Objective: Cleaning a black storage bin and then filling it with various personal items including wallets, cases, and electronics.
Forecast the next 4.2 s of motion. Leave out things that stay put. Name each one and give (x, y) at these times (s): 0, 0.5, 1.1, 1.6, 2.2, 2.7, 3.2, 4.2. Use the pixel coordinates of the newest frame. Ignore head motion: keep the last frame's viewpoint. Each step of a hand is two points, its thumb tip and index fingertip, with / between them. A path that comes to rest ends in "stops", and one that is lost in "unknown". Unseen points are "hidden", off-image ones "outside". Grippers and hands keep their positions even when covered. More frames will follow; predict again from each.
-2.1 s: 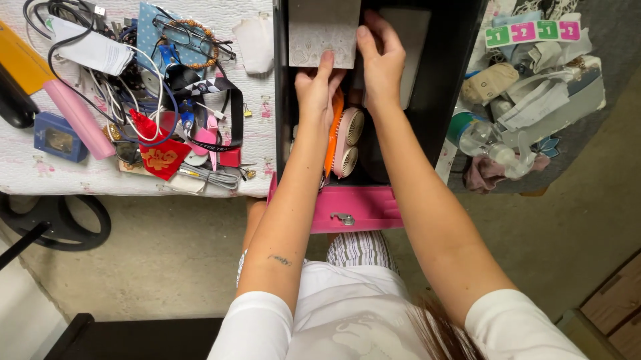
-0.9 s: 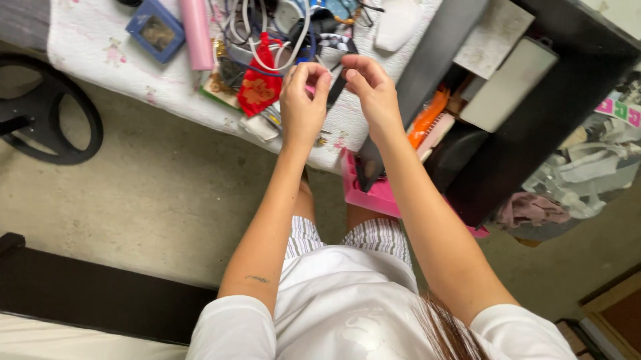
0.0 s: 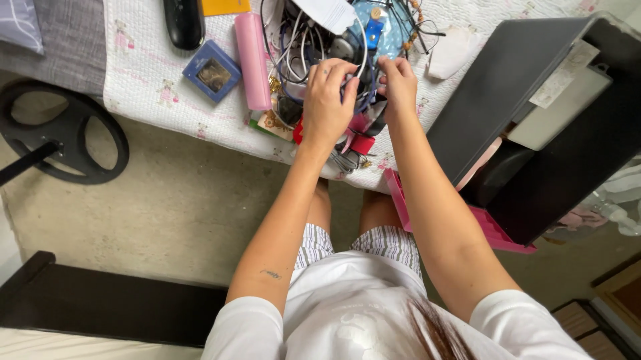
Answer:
blue polka-dot pouch: (381, 35) (473, 88) (564, 116) (567, 88) stops
eyeglasses tangled with a bead bracelet: (415, 25) (415, 25) (415, 25) hidden hidden (438, 13) (408, 23) (281, 51)
black glasses case: (184, 20) (184, 20) (184, 20) (184, 20) (184, 20) (184, 20) (184, 20) (207, 16)
left hand: (358, 81)/(354, 69) (428, 88)/(418, 73) (533, 154)/(532, 118) (522, 154)/(522, 136) (401, 116)/(396, 116) (324, 87)/(321, 88) (317, 72)/(316, 72) (232, 21)/(183, 10)
right hand: (385, 57)/(389, 68) (480, 117)/(486, 115) (539, 116)/(534, 110) (516, 134)/(509, 131) (419, 68)/(417, 62) (410, 33)/(435, 5) (411, 43)/(424, 41) (289, 47)/(284, 17)

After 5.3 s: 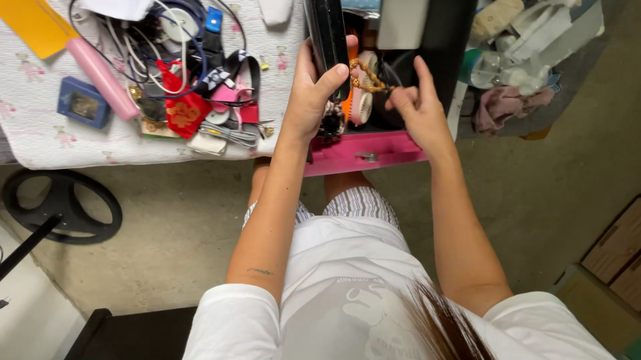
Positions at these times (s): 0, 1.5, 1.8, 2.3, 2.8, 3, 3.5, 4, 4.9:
eyeglasses tangled with a bead bracelet: (373, 80) (421, 92) (406, 102) (404, 90) (395, 86) (394, 88) (392, 96) stops
black glasses case: (327, 42) (370, 63) stops
red drawstring pouch with gold print: (185, 112) (185, 112) (185, 112) (185, 112) (185, 112) (185, 112) (185, 112) (199, 106) (316, 88)
left hand: (343, 67)/(333, 34) (385, 86)/(376, 76) (398, 80)/(397, 68) (392, 90)/(385, 86) (390, 109)/(387, 91) (393, 111)/(388, 93) (299, 112)/(299, 115) (207, 113)/(181, 121) (296, 103)/(286, 106)
right hand: (397, 94)/(414, 55) (428, 96)/(410, 88) (412, 107)/(398, 94) (403, 109)/(411, 83) (395, 118)/(399, 87) (399, 115)/(399, 88) (341, 93)/(335, 82) (228, 123)/(221, 111) (320, 90)/(338, 61)

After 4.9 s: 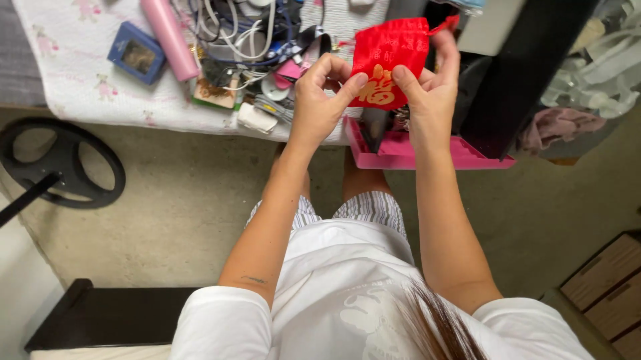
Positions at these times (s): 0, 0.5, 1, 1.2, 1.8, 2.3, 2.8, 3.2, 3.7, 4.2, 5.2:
red drawstring pouch with gold print: (389, 65) (450, 78) (428, 27) (415, 25) (438, 30) stops
bundled grey cable: (274, 110) (274, 110) (274, 110) (274, 110) (274, 110) (281, 113) (295, 103) (305, 93) (411, 84) (401, 66) (401, 66)
folded white paper: (257, 119) (257, 119) (257, 119) (257, 119) (257, 119) (260, 117) (274, 121) (271, 111) (348, 113) (407, 106) (483, 104)
left hand: (363, 77)/(351, 79) (456, 47)/(440, 54) (451, 74)/(458, 40) (442, 68)/(442, 30) (436, 80)/(434, 72) (270, 116)/(260, 119) (267, 108)/(259, 109) (257, 95)/(260, 91) (355, 84)/(354, 75) (412, 97)/(395, 75) (477, 102)/(477, 85)
right hand: (395, 67)/(417, 39) (461, 101)/(475, 76) (445, 29)/(443, 22) (446, 20)/(451, 12) (450, 60)/(448, 53) (303, 120)/(296, 113) (298, 111)/(297, 104) (310, 94)/(285, 99) (419, 93)/(419, 83) (430, 97)/(427, 88) (506, 105)/(479, 104)

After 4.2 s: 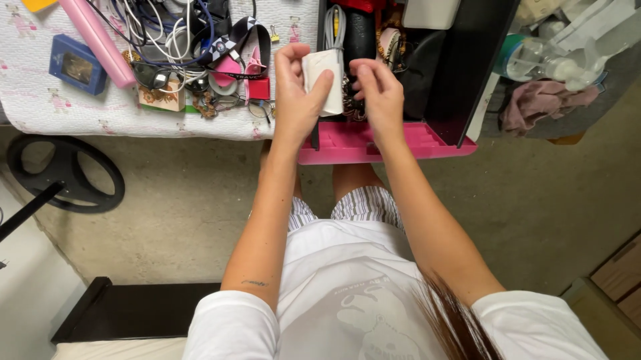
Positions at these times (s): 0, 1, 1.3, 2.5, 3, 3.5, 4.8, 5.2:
folded white paper: (324, 82) (407, 71) (497, 86) (615, 14) hidden hidden hidden hidden
long pink case: (98, 42) (98, 42) (98, 42) (98, 42) (98, 42) (98, 42) outside (460, 44)
left hand: (329, 71)/(307, 48) (400, 69)/(398, 49) (460, 73)/(464, 57) (552, 48)/(547, 47) (430, 38)/(429, 49) (230, 35)/(220, 34) (407, 31)/(389, 7) (456, 61)/(443, 50)
right hand: (358, 70)/(356, 61) (433, 69)/(405, 72) (501, 96)/(508, 71) (638, 59)/(640, 48) (489, 34)/(481, 26) (238, 31)/(233, 27) (439, 14)/(429, 0) (491, 62)/(495, 46)

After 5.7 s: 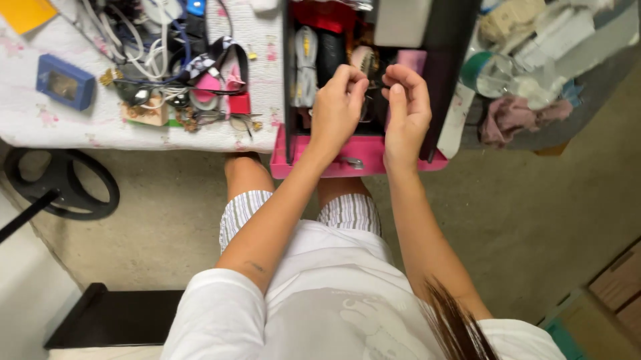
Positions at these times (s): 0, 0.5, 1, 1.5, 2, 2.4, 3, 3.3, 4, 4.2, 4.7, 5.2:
small blue box with window: (65, 83) (65, 83) (112, 85) (96, 70) (74, 39) (304, 56) (356, 52) (361, 52) (393, 51) (425, 37) outside outside
yellow bank passbook: (26, 14) (26, 14) (26, 14) (54, 2) outside (360, 25) (418, 30) outside outside stops
left hand: (362, 80)/(358, 79) (141, 72)/(140, 75) (104, 79)/(68, 92) (76, 66)/(69, 65) (47, 25)/(48, 9) (303, 43)/(293, 25) (356, 44)/(345, 33) (361, 47)/(347, 35) (384, 48)/(368, 32) (413, 36)/(398, 16) (412, 11)/outside (408, 29)/(393, 11)
right hand: (396, 86)/(397, 68) (143, 49)/(140, 39) (84, 32)/(78, 19) (100, 10)/outside (148, 19)/(160, 23) (362, 72)/(364, 68) (417, 71)/(414, 74) (421, 28)/(418, 36) (424, 76)/(411, 67) (439, 78)/(428, 66) (435, 29)/(426, 16) (423, 32)/(417, 18)

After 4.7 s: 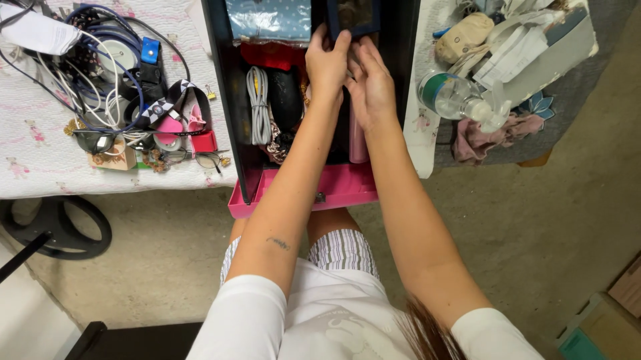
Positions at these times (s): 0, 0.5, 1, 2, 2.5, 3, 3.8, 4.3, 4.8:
small blue box with window: (354, 14) outside outside hidden hidden hidden hidden hidden hidden
tangled bunch of cables: (90, 70) (90, 70) (90, 70) (94, 67) (35, 78) outside (103, 102) (54, 125) (54, 125)
dark floral fabric headband: hidden hidden hidden (103, 49) (75, 56) (82, 57) (232, 122) (248, 99) (276, 86)
left hand: (347, 31)/(329, 20) (340, 52)/(325, 34) (168, 103)/(182, 107) (113, 79)/(104, 78) (15, 95)/(7, 90) outside (161, 96)/(106, 61) (228, 123)/(228, 94) (230, 90)/(236, 81)
right hand: (368, 48)/(363, 34) (353, 54)/(350, 38) (211, 86)/(203, 82) (110, 68)/(107, 45) (132, 51)/(130, 37) (103, 56)/(97, 42) (248, 79)/(242, 83) (264, 79)/(260, 76) (299, 79)/(310, 50)

